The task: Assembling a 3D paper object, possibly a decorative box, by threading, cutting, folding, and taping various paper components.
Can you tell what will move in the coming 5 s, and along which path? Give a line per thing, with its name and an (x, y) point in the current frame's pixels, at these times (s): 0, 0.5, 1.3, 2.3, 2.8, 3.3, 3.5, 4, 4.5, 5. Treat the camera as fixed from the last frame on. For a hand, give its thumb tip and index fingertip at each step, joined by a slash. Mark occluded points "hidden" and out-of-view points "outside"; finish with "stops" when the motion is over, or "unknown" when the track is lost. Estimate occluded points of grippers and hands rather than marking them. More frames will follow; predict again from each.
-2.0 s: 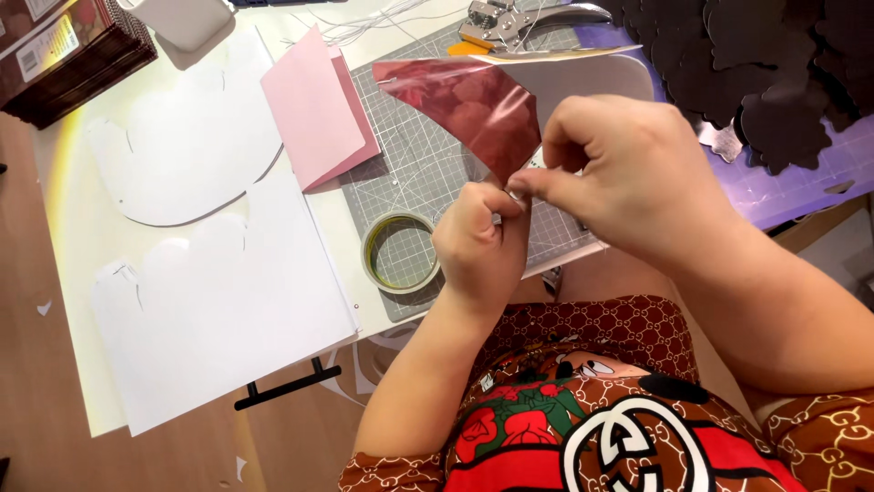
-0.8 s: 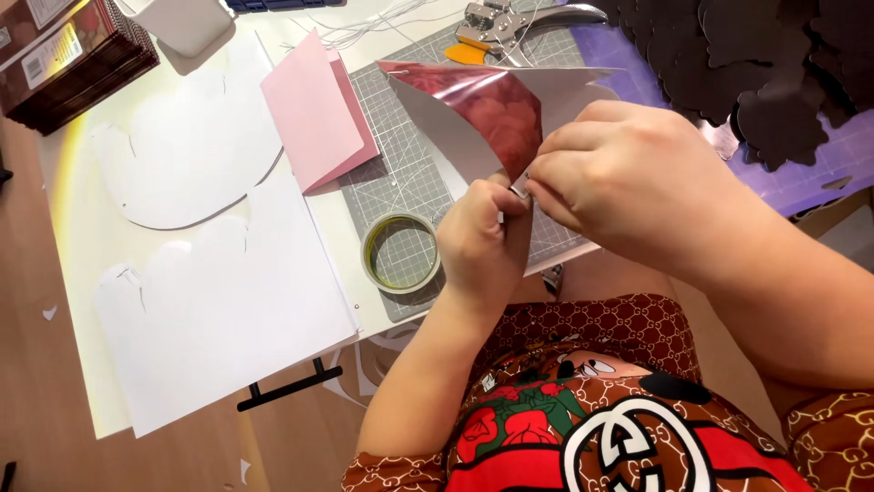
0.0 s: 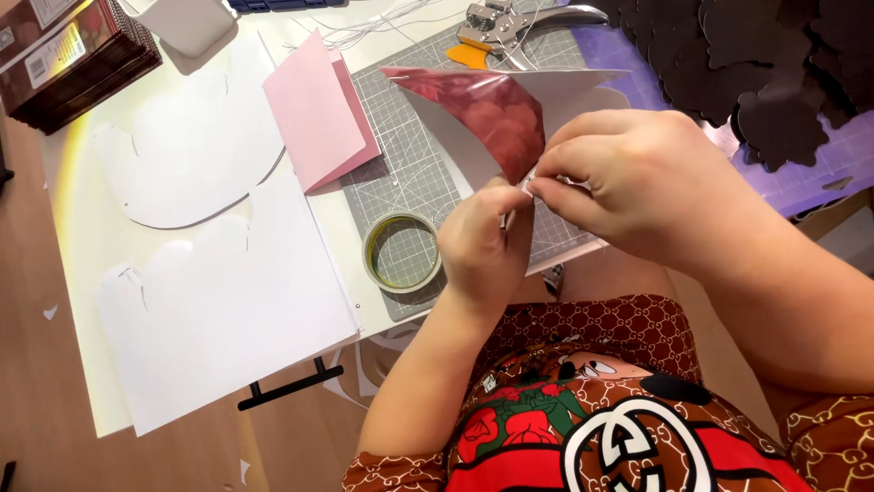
left hand: (525, 192)/(522, 199) (526, 193)/(519, 202) (529, 194)/(523, 204) (532, 192)/(531, 201) (512, 183)/(504, 184) (497, 179)/(490, 169) (502, 186)/(467, 147) (474, 138)/(461, 180) (487, 144)/(468, 187) (512, 164)/(492, 138)
right hand: (536, 179)/(543, 176) (541, 177)/(550, 179) (554, 169)/(567, 188) (554, 170)/(555, 176) (639, 121)/(623, 114) (518, 152)/(518, 142) (521, 144)/(523, 139) (526, 146)/(529, 144) (538, 152)/(537, 150) (543, 141)/(548, 134)

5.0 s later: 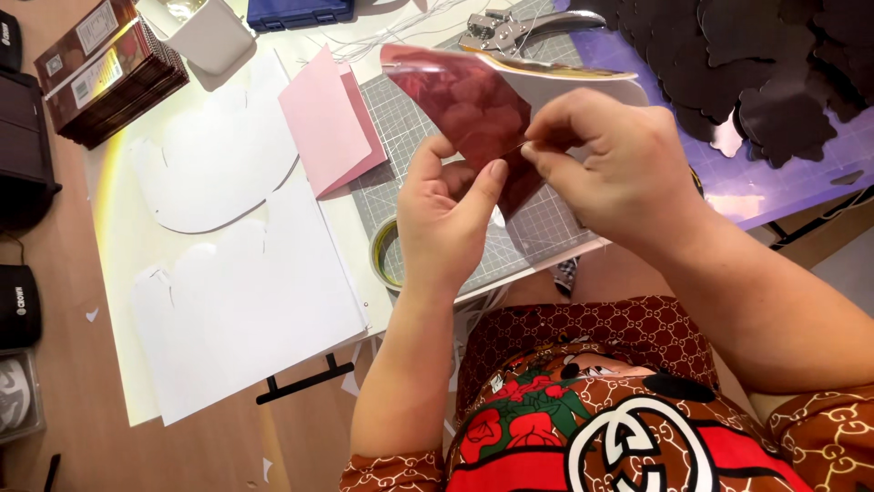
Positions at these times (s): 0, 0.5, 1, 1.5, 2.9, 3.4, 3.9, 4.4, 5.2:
glossy dark red paper party hat: (486, 118) (489, 123) (486, 123) (482, 123) (484, 130) (486, 123) (461, 108) (453, 106) (384, 59)
left hand: (502, 168)/(482, 144) (503, 171)/(478, 146) (506, 182)/(454, 127) (489, 179)/(462, 125) (485, 177)/(477, 181) (490, 179)/(501, 177) (413, 146)/(434, 140) (398, 153)/(423, 160) (367, 111)/(381, 102)
right hand: (531, 145)/(535, 138) (526, 153)/(546, 91) (522, 148)/(536, 95) (522, 167)/(514, 95) (523, 168)/(498, 146) (514, 151)/(513, 114) (643, 118)/(640, 100) (548, 112)/(543, 102) (530, 197)/(508, 213)

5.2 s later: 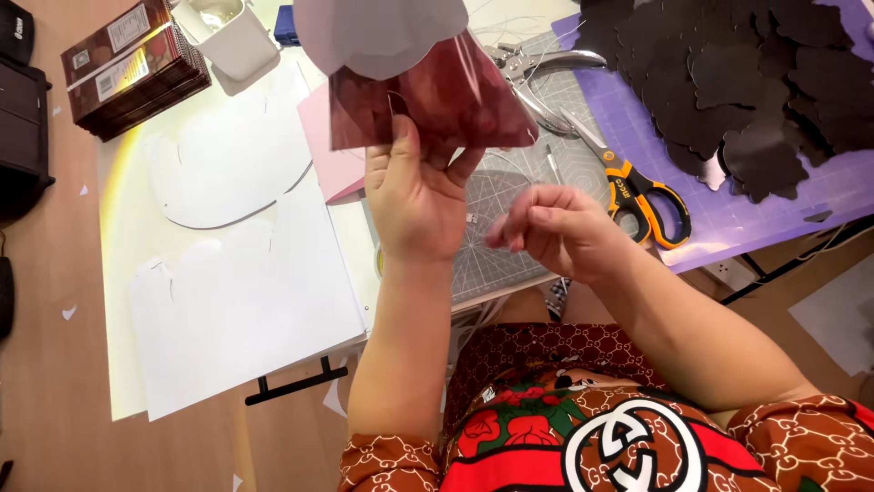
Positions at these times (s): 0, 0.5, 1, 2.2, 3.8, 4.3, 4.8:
glossy dark red paper party hat: (417, 75) (411, 32) outside outside outside outside (475, 3)
glossy dark red paper party hat: (392, 8) (392, 8) (392, 8) (392, 8) hidden (402, 9) (409, 41)
left hand: (396, 119)/(410, 113) (363, 22)/(367, 7) outside outside outside (439, 18)/(466, 33) (421, 25)/outside
right hand: (534, 212)/(513, 225) (530, 197)/(518, 180) (515, 247)/(510, 221) (504, 249)/(500, 227) outside unknown

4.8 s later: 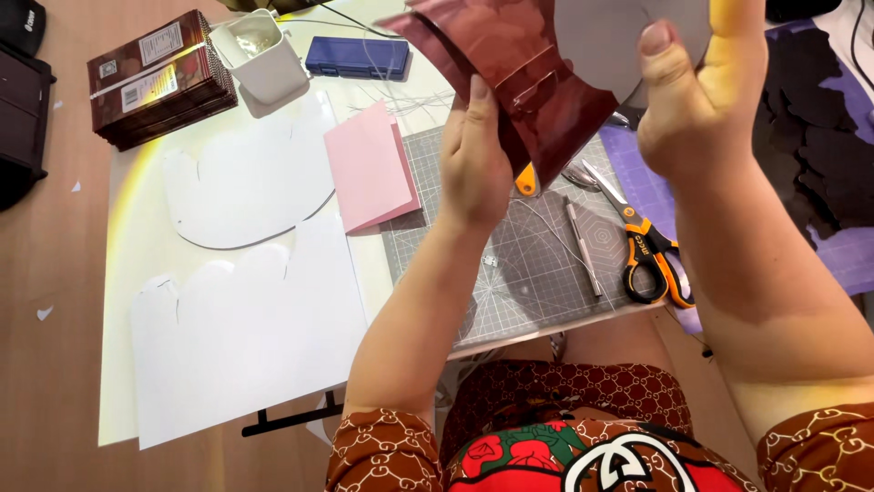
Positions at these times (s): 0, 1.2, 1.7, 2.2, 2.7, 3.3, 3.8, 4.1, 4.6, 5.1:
glossy dark red paper party hat: (535, 68) (492, 85) (484, 79) (500, 85) (509, 85) (481, 104) (513, 119) (548, 121) (555, 125) (558, 128)
glossy dark red paper party hat: (498, 116) (470, 143) (428, 116) (440, 120) (464, 137) hidden hidden hidden hidden hidden
left hand: (477, 81)/(523, 56) (421, 74)/(478, 57) (466, 105)/(456, 68) (473, 122)/(471, 89) (448, 119)/(470, 83) (408, 117)/(452, 76) (421, 133)/(494, 93) (498, 126)/(526, 108) (482, 105)/(482, 86) (484, 123)/(481, 102)
right hand: (658, 24)/outside (582, 96)/(556, 93) (525, 159)/(592, 40) (518, 154)/(559, 68) (540, 185)/(583, 35) (610, 97)/(560, 91) (557, 114)/(544, 124) (573, 95)/(547, 108) (601, 78)/(554, 85) (651, 85)/(577, 54)

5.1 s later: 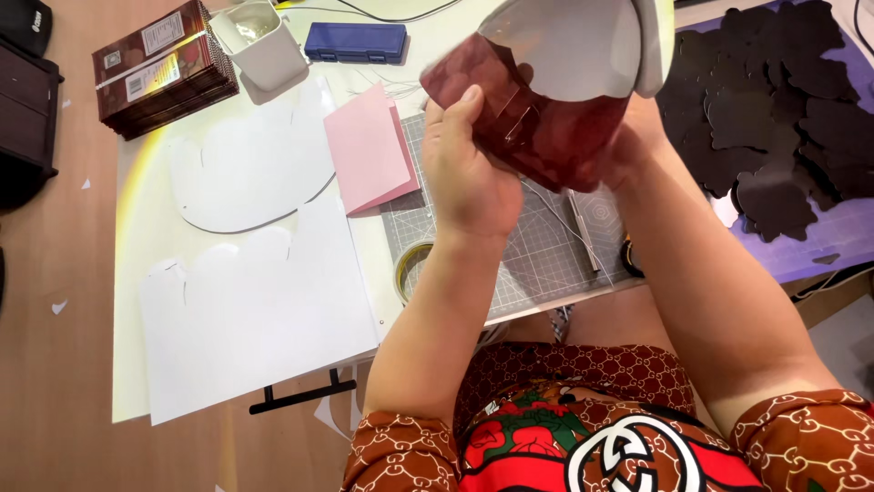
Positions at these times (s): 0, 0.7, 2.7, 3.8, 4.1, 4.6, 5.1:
glossy dark red paper party hat: (549, 96) (539, 78) (567, 120) (374, 141) (360, 154) (402, 163) (466, 200)
folded pink card: (370, 150) (370, 150) (370, 150) hidden hidden (482, 79) (458, 80)
left hand: (476, 93)/(473, 72) (514, 122)/(485, 76) (504, 106)/(481, 71) (294, 121)/(262, 100) (285, 149)/(249, 125) (337, 139)/(312, 111) (391, 140)/(417, 113)
right hand: (637, 44)/(566, 21) (729, 31)/outside (624, 19)/(657, 30) (433, 126)/(434, 130) (424, 113)/(417, 105) (501, 74)/(506, 42) (526, 152)/(490, 127)

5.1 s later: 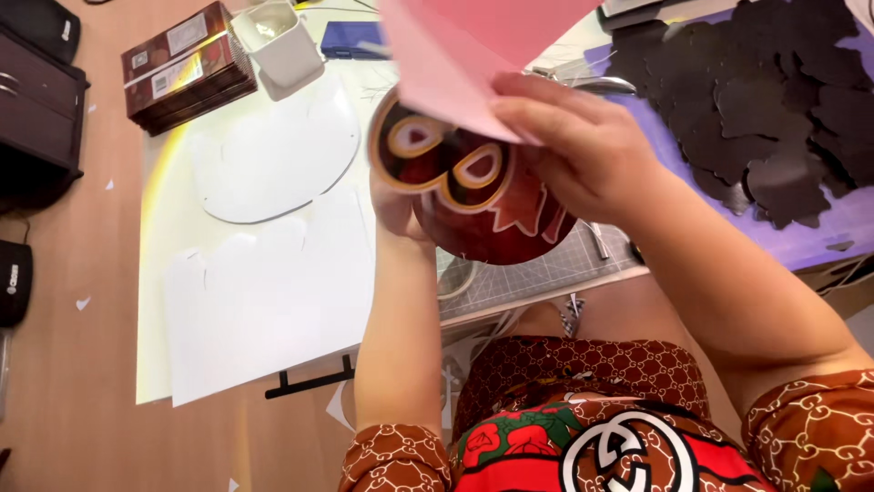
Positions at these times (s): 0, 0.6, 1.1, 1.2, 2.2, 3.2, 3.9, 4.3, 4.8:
glossy dark red paper party hat: (478, 184) (544, 132) (524, 155) (525, 154) (475, 178) (395, 87) (474, 96) (476, 105) (476, 119)
glossy dark red paper party hat: hidden hidden hidden hidden hidden (346, 127) (408, 108) (419, 112) (416, 118)
folded pink card: (471, 55) (440, 147) (429, 180) (431, 177) (415, 36) (497, 84) (510, 179) (510, 179) hidden
left hand: (406, 127)/(431, 100) (470, 105)/(497, 87) (444, 154)/(462, 142) (442, 159)/(460, 148) (432, 116)/(450, 103) (400, 117)/(295, 120) (452, 125)/(424, 84) (451, 128)/(460, 104) (444, 127)/(450, 94)
right hand: (536, 132)/(500, 107) (474, 213)/(439, 198) (482, 231)/(437, 224) (479, 226)/(447, 219) (506, 96)/(440, 81) (499, 130)/(496, 115) (545, 29)/(544, 37) (546, 46)/(533, 37) (542, 64)/(527, 59)

